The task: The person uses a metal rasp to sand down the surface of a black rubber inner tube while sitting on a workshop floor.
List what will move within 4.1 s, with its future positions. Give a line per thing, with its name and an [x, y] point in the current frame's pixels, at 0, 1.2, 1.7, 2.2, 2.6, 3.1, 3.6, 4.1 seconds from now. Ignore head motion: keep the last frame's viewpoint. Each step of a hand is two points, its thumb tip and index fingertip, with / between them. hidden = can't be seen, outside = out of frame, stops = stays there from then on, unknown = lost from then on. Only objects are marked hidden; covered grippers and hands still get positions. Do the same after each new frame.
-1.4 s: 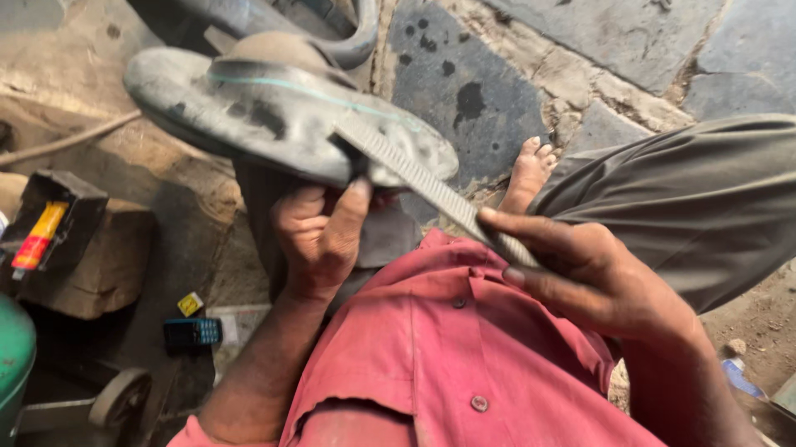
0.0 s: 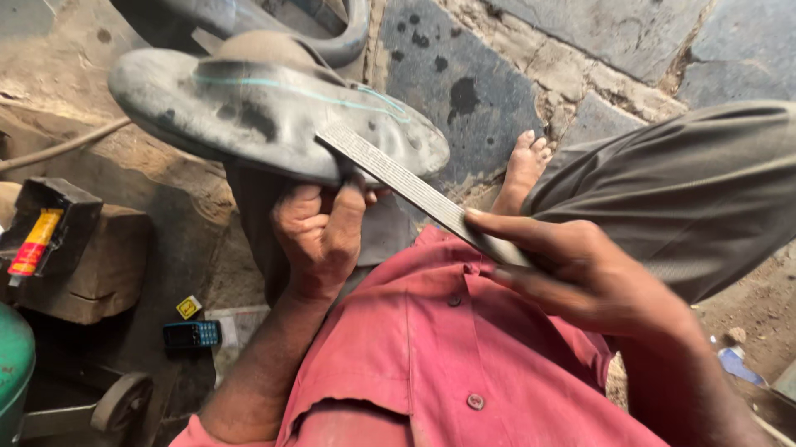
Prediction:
metal rasp: [420, 196] [377, 144] [391, 164] [423, 181] [379, 126] [382, 138] [452, 123] [391, 143]
folded rubber inner tube with blue stripe: [280, 118] [274, 119] [270, 124] [284, 120] [281, 133] [280, 142] [281, 135] [273, 131]
left hand: [355, 182]/[363, 191] [348, 185]/[347, 189] [348, 185]/[344, 190] [356, 185]/[348, 195] [314, 199]/[318, 205] [298, 211]/[299, 206] [315, 199]/[301, 177] [336, 179]/[344, 180]
right hand: [484, 268]/[458, 206] [457, 230]/[434, 175] [467, 245]/[444, 183] [488, 256]/[468, 197] [448, 205]/[428, 145] [481, 219]/[422, 195] [496, 232]/[452, 156] [466, 240]/[452, 169]

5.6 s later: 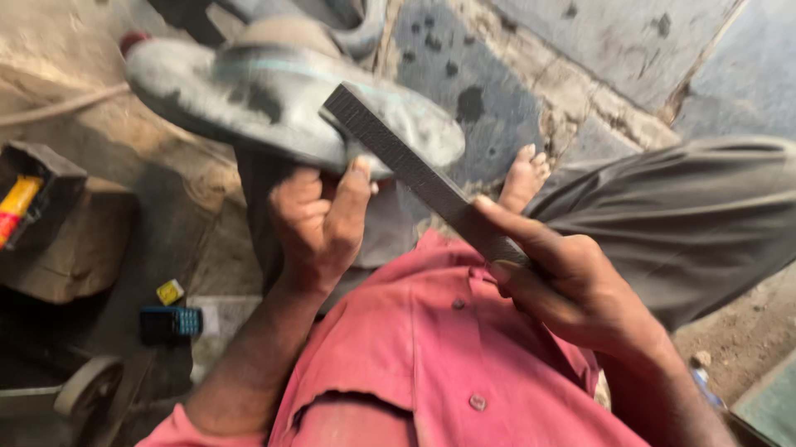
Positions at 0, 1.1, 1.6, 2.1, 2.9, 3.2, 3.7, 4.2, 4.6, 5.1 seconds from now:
metal rasp: [425, 181] [361, 129] [384, 135] [414, 169] [387, 148] [363, 128] [357, 130] [378, 146] [371, 129] [400, 150]
folded rubber inner tube with blue stripe: [294, 107] [282, 126] [283, 120] [292, 118] [285, 123] [274, 116] [271, 127] [268, 121] [277, 121] [285, 122]
left hand: [358, 170]/[357, 188] [345, 180]/[352, 187] [344, 176]/[350, 184] [350, 177]/[354, 183] [353, 180]/[353, 193] [350, 178]/[349, 183] [344, 181]/[334, 175] [346, 178]/[340, 170] [348, 179]/[340, 172] [353, 177]/[345, 181]
right hand: [476, 245]/[460, 182] [435, 220]/[419, 154] [466, 235]/[450, 172] [474, 242]/[460, 175] [455, 233]/[443, 170] [444, 227]/[429, 166] [440, 225]/[427, 160] [449, 231]/[433, 164] [445, 218]/[431, 152] [463, 228]/[448, 160]

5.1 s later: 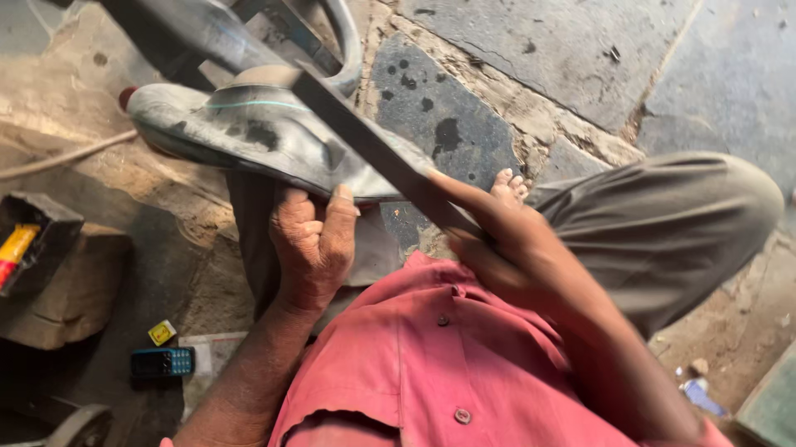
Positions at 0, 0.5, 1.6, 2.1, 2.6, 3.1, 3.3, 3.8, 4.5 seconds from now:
metal rasp: [388, 161] [405, 174] [354, 142] [359, 141] [365, 153] [380, 165] [374, 188] [364, 159] [388, 178]
left hand: [346, 189]/[338, 194] [343, 188]/[337, 188] [348, 185]/[350, 191] [353, 186]/[354, 186] [348, 186]/[348, 192] [339, 189]/[339, 193] [346, 190]/[346, 199] [353, 188]/[359, 201] [339, 195]/[350, 205]
right hand: [451, 233]/[434, 169] [462, 246]/[445, 178] [434, 233]/[417, 173] [436, 225]/[422, 164] [437, 230]/[420, 169] [443, 236]/[427, 175] [445, 254]/[428, 190] stops

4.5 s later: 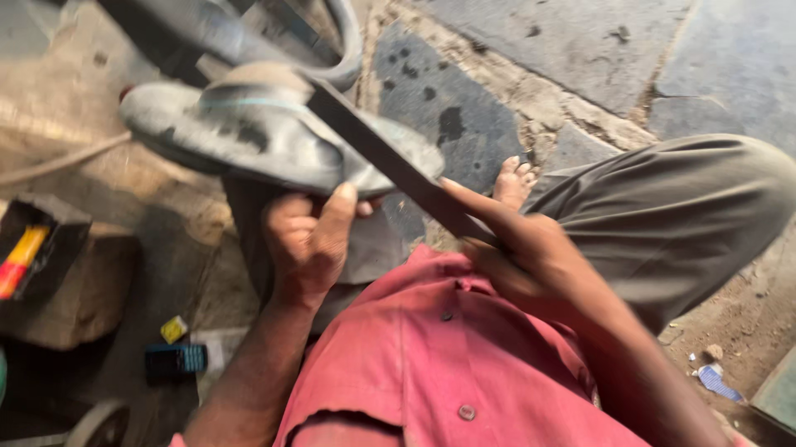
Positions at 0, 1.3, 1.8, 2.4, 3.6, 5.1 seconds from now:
metal rasp: [400, 171] [386, 154] [403, 176] [399, 186] [392, 168] [404, 188]
folded rubber inner tube with blue stripe: [281, 139] [289, 130] [286, 136] [286, 131] [285, 135] [284, 123]
left hand: [351, 189]/[362, 199] [358, 183]/[367, 190] [354, 186]/[366, 187] [353, 183]/[364, 183] [350, 184]/[362, 189] [354, 181]/[366, 198]
right hand: [461, 243]/[447, 181] [458, 234]/[440, 168] [467, 248]/[450, 186] [461, 256]/[443, 193] [467, 248]/[454, 181] [467, 262]/[453, 197]

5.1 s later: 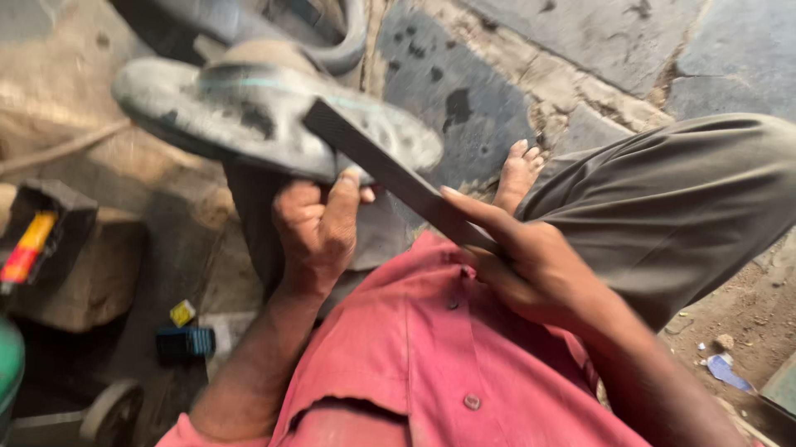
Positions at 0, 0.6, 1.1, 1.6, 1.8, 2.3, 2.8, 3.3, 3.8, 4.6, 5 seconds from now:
metal rasp: [400, 180] [375, 139] [366, 140] [381, 123] [373, 127] [336, 135] [341, 132] [355, 147] [393, 175] [367, 145] [365, 142]
folded rubber inner tube with blue stripe: [276, 119] [279, 133] [271, 136] [269, 128] [266, 128] [260, 125] [268, 132] [264, 136] [266, 139] [268, 132] [278, 143]
left hand: [349, 175]/[363, 192] [342, 187]/[355, 193] [342, 193]/[342, 190] [341, 177]/[323, 162] [336, 175]/[328, 163] [337, 177]/[336, 166] [333, 178]/[329, 165] [332, 182]/[325, 168] [339, 181]/[336, 179] [338, 179]/[341, 197] [344, 189]/[345, 202]
right hand: [467, 252]/[450, 187] [432, 205]/[411, 154] [427, 208]/[405, 162] [437, 205]/[421, 150] [433, 213]/[420, 152] [430, 232]/[411, 166] [426, 226]/[410, 159] [439, 227]/[420, 162] [459, 242]/[439, 176] [441, 226]/[425, 161] [425, 219]/[410, 156]

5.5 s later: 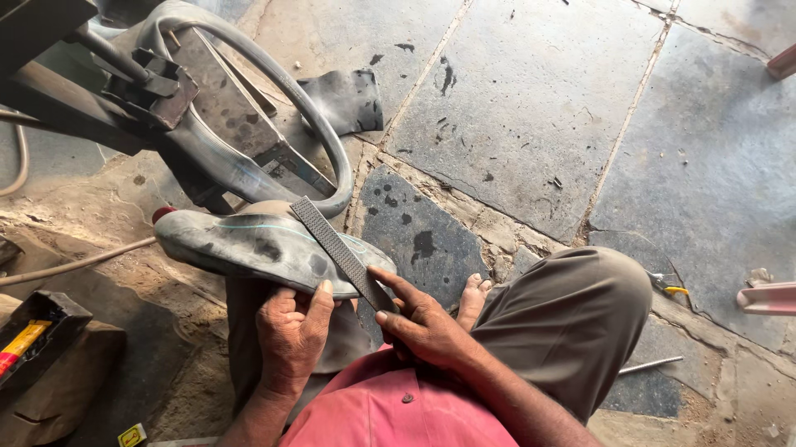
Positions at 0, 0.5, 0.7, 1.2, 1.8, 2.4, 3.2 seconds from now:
metal rasp: [346, 258] [348, 258] [351, 258] [340, 223] [339, 241] [349, 242] [296, 232]
folded rubber inner tube with blue stripe: [274, 248] [271, 248] [277, 247] [276, 240] [268, 229] [277, 237] [279, 224]
left hand: [330, 287]/[328, 289] [331, 285]/[334, 292] [337, 281]/[332, 293] [322, 271]/[329, 278] [329, 267]/[333, 280] [329, 293]/[328, 310] [236, 267]/[235, 267]
right hand: [381, 318]/[373, 270] [380, 322]/[375, 271] [384, 324]/[378, 271] [395, 315]/[391, 261] [401, 306]/[387, 257] [395, 304]/[387, 256] [405, 338]/[387, 266]

